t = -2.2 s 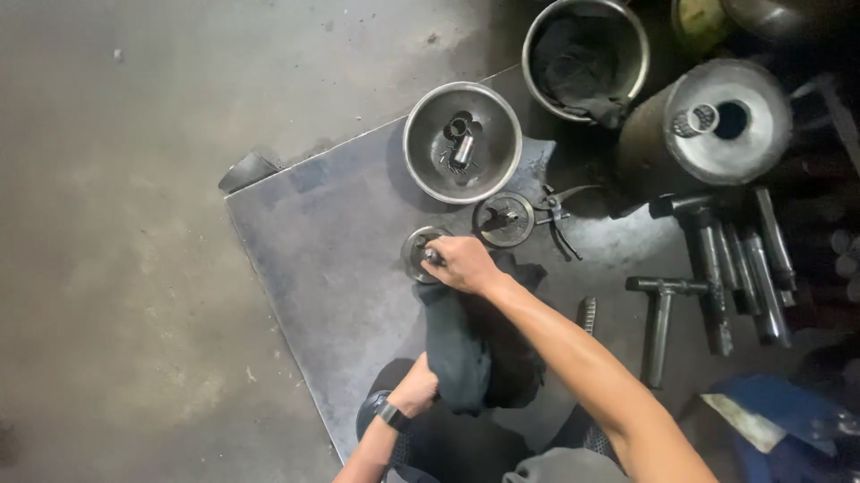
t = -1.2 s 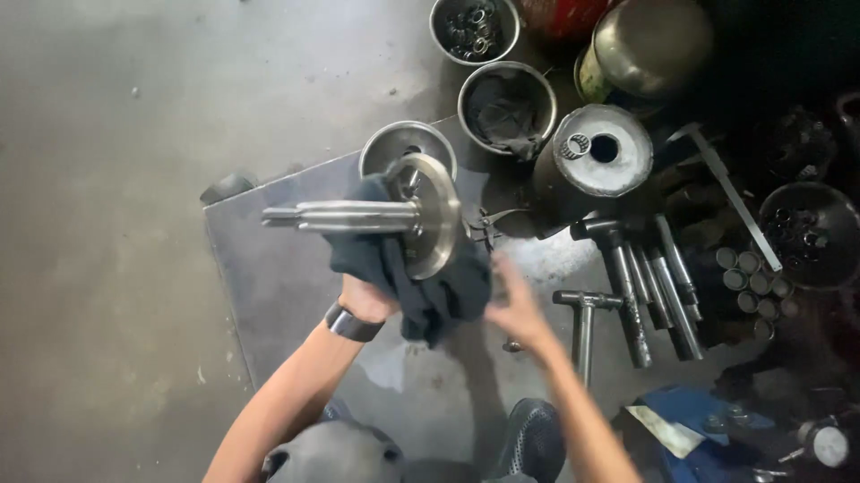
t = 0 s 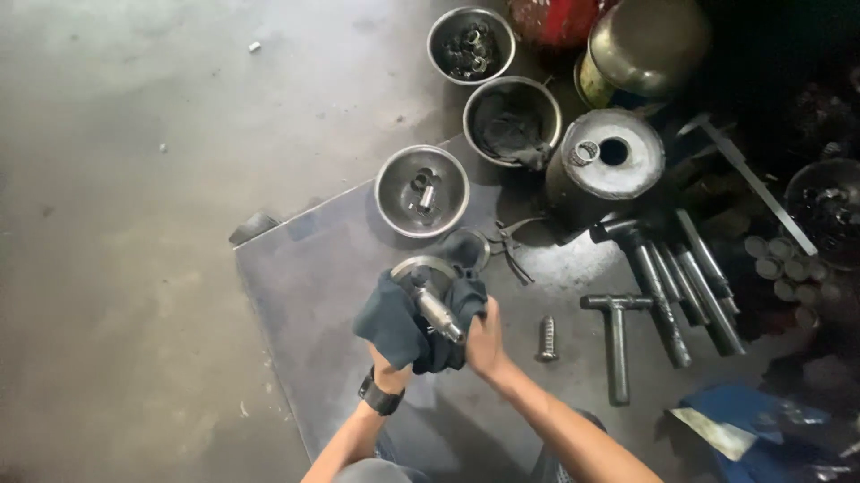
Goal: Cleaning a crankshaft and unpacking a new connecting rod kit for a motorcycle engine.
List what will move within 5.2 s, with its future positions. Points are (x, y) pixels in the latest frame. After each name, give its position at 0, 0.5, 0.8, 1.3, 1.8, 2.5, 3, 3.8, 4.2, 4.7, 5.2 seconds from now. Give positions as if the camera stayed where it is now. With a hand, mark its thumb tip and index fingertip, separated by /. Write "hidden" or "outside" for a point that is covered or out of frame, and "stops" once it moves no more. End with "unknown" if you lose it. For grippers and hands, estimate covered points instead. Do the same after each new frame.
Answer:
steel crankshaft half: (426, 288) (429, 302) (410, 289) (426, 308) (431, 306) (379, 300) (407, 297) (474, 347) (484, 345) (484, 323) (476, 312)
dark grey cleaning rag: (410, 322) (407, 336) (401, 328) (412, 346) (412, 355) (421, 348) (458, 307) (436, 340) (445, 351) (434, 343) (429, 334)
left hand: (415, 309)/(410, 294) (413, 328)/(411, 312) (404, 300)/(398, 291) (419, 336)/(409, 315) (409, 350)/(405, 328) (374, 304)/(367, 303) (408, 326)/(383, 302) (449, 354)/(454, 335) (456, 349)/(460, 336) (451, 337)/(454, 317) (460, 349)/(460, 332)
right hand: (455, 306)/(450, 278) (451, 310)/(441, 294) (440, 306)/(438, 287) (450, 309)/(443, 289) (466, 281)/(458, 261) (490, 343)/(494, 319) (569, 286)/(541, 277) (465, 350)/(466, 335) (472, 356)/(465, 349) (480, 331)/(472, 328) (488, 330)/(485, 301)

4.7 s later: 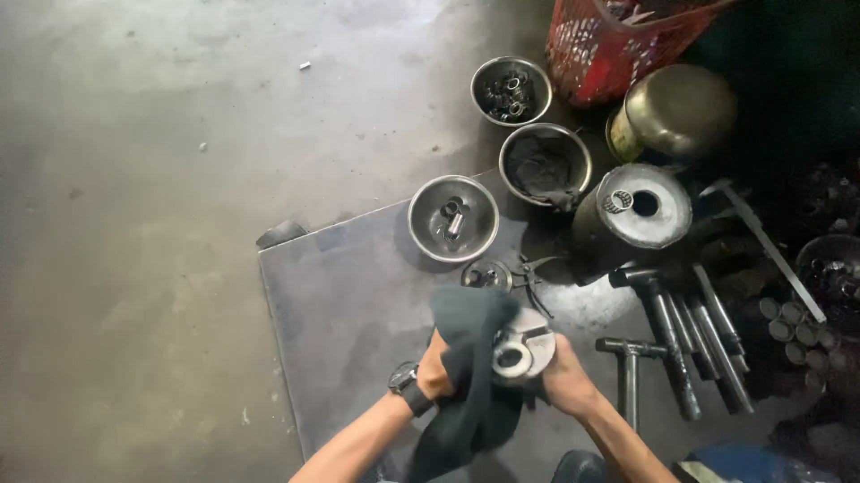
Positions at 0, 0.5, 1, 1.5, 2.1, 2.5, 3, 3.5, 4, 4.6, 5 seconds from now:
steel crankshaft half: (521, 346) (518, 335) (504, 342) (491, 350) (467, 323) (477, 359) (427, 321) (455, 331) (448, 343) (462, 362) (428, 355)
dark grey cleaning rag: (470, 362) (468, 352) (474, 373) (454, 359) (476, 364) (475, 320) (479, 356) (442, 361) (411, 358) (425, 350) (409, 393)
left hand: (489, 357)/(491, 338) (496, 370)/(496, 354) (487, 361)/(496, 323) (456, 364)/(458, 319) (454, 320)/(460, 300) (436, 345)/(455, 325) (389, 342)/(405, 311) (430, 362)/(437, 337) (396, 360)/(414, 328) (417, 361)/(434, 348) (414, 321)/(427, 342)
right hand: (516, 354)/(507, 351) (529, 353)/(531, 324) (499, 385)/(491, 379) (517, 372)/(505, 359) (524, 362)/(524, 347) (512, 372)/(500, 312) (575, 354)/(564, 348) (470, 376)/(474, 322) (495, 373)/(494, 334) (501, 402)/(488, 377) (580, 426)/(580, 408)

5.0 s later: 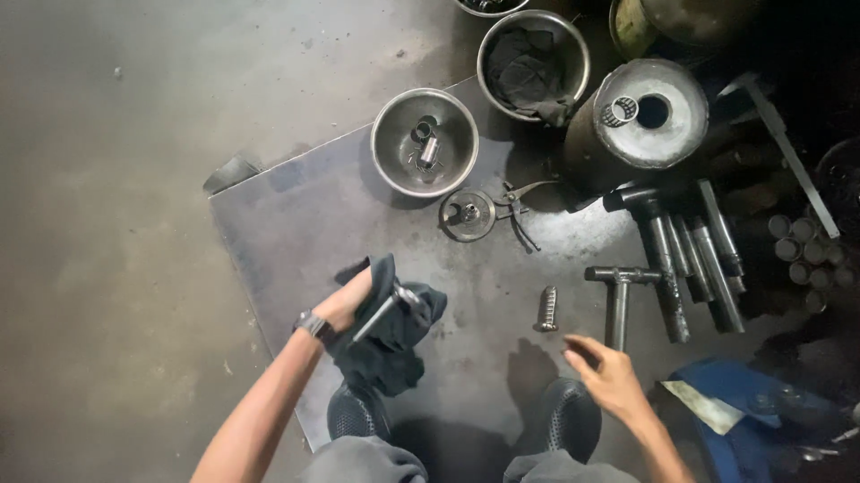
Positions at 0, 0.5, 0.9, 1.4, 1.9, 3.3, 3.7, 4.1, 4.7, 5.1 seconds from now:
steel crankshaft half: (400, 302) (407, 243) (409, 233) stops
steel crankshaft half: (468, 213) (468, 213) (468, 213) (487, 232) (422, 190) (449, 270) (455, 261) (465, 272) (454, 265) (454, 255)
dark grey cleaning rag: (387, 335) (386, 307) (369, 279) (311, 283) (405, 268) (430, 296) (447, 288) (446, 294) (446, 307) (442, 302)
left hand: (387, 260)/(404, 282) (397, 239)/(390, 249) (341, 240)/(343, 258) (270, 267)/(287, 252) (421, 244)/(426, 223) (415, 283)/(426, 280) (423, 272)/(433, 271) (425, 288)/(432, 277) (422, 279)/(432, 271) (421, 282)/(425, 266)
right hand: (565, 356)/(566, 338) (526, 345)/(523, 327) (479, 244)/(485, 228) (496, 226)/(499, 220) (426, 226)/(439, 192) (486, 250)/(467, 235) (471, 257)/(474, 212) (475, 255)/(471, 228) (477, 273)/(480, 236) (499, 243)/(489, 234)

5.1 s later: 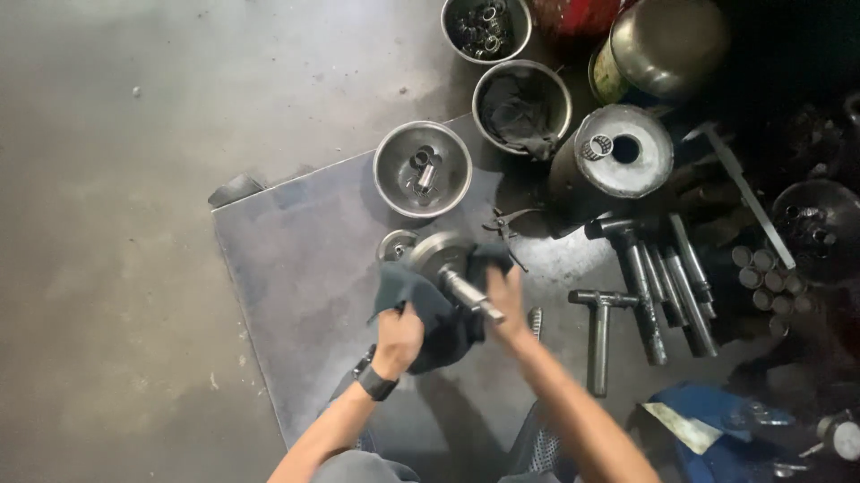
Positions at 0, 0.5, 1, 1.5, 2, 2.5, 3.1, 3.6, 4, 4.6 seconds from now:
steel crankshaft half: (446, 271) (436, 274) (456, 293) (384, 257) (404, 239) (470, 275) (470, 278) (490, 289) (489, 305) (473, 283)
dark grey cleaning rag: (433, 315) (425, 313) (438, 315) (408, 329) (495, 306) (474, 294) (440, 294) (445, 295) (444, 297) (447, 305)
left hand: (414, 298)/(418, 283) (406, 296)/(411, 282) (414, 315)/(422, 302) (350, 280)/(356, 268) (384, 275)/(371, 257) (462, 301)/(455, 281) (450, 308)/(451, 297) (461, 314)/(463, 283) (451, 331)/(453, 324) (468, 329)/(477, 293)
right hand: (488, 259)/(478, 252) (465, 273)/(455, 259) (484, 276)/(467, 266) (482, 331)/(477, 295) (636, 296)/(607, 286) (542, 275)/(517, 275) (472, 305)/(469, 281) (475, 318)/(468, 294) (483, 325)/(473, 300) (479, 322)/(472, 307)

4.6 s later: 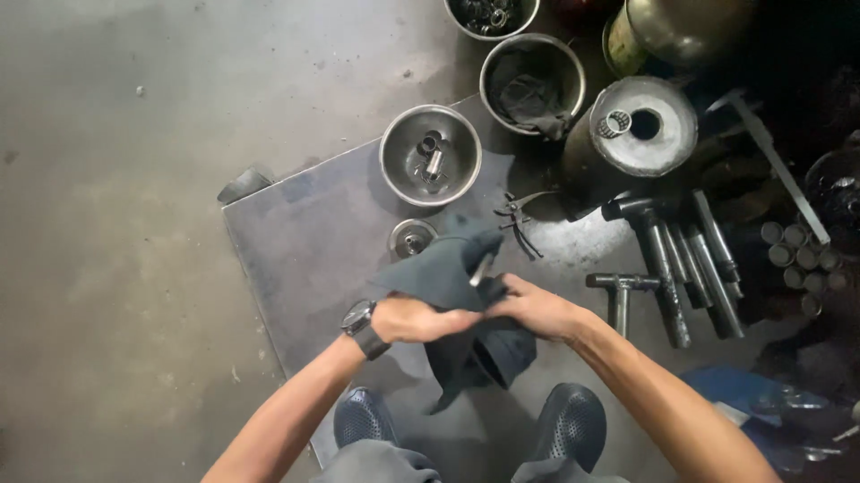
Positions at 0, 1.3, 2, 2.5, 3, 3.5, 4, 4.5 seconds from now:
steel crankshaft half: (482, 271) (427, 268) (468, 264) (466, 252) (407, 230) (437, 288) (434, 277) (446, 273)
dark grey cleaning rag: (457, 295) (439, 288) (438, 270) (464, 296) (519, 287) (455, 275) (453, 315) (457, 313)
left hand: (478, 321)/(487, 283) (425, 276)/(424, 268) (449, 279)/(451, 292) (418, 232)/(462, 227) (363, 239)/(398, 220) (409, 265)/(442, 255) (401, 269)/(433, 258) (407, 247)/(437, 241)
right hand: (491, 311)/(484, 295) (494, 300)/(485, 286) (475, 307)/(455, 288) (476, 274)/(483, 253) (622, 275)/(612, 262) (460, 254)/(450, 232) (467, 290)/(463, 258) (474, 249)/(453, 250)

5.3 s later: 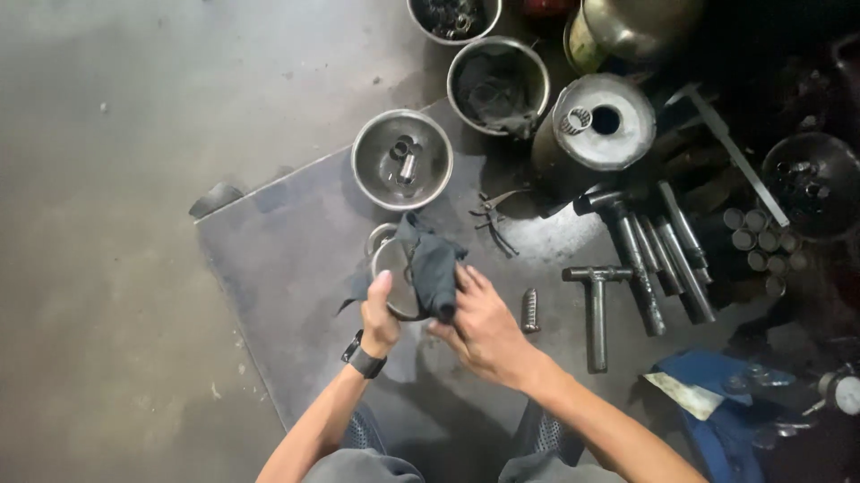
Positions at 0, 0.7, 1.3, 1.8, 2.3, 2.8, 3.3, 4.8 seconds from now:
steel crankshaft half: (403, 278) (406, 284) (434, 299) (421, 291) (437, 325) (473, 325) (501, 222) (447, 216)
dark grey cleaning rag: (431, 268) (439, 290) (442, 332) (494, 304) (428, 269) (415, 286) (430, 310) (469, 309)
left hand: (380, 276)/(407, 271) (383, 272)/(408, 268) (421, 262)/(441, 273) (407, 289)/(421, 252) (397, 300)/(446, 288) (443, 283)/(490, 283) (476, 343)/(468, 342) (390, 305)/(418, 306)
right hand: (429, 328)/(430, 300) (466, 323)/(466, 277) (484, 331)/(467, 281) (532, 311)/(522, 284) (485, 386)/(505, 270) (487, 384)/(485, 304) (500, 252)/(502, 249) (494, 326)/(487, 301)

